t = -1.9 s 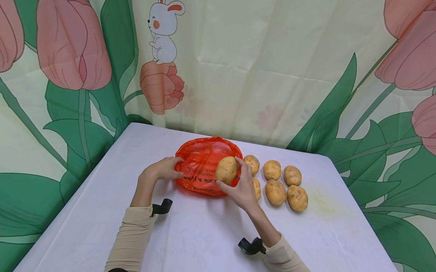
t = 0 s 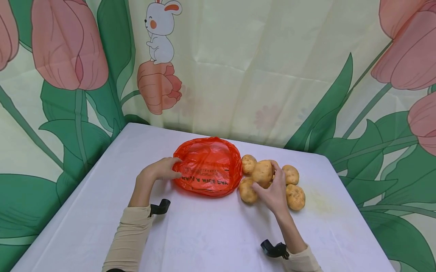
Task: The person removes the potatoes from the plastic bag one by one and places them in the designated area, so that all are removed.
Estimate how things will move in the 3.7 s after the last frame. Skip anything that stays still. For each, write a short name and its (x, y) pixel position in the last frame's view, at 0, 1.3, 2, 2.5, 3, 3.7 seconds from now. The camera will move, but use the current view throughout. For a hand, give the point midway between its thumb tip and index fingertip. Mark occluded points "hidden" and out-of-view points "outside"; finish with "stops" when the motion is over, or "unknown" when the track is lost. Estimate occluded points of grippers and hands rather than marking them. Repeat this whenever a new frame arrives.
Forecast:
large yellow-brown potato: (262, 173) (287, 179) (306, 182) (316, 187) (320, 193) (317, 198)
right hand: (265, 173) (294, 179) (312, 182) (321, 187) (324, 194) (322, 198)

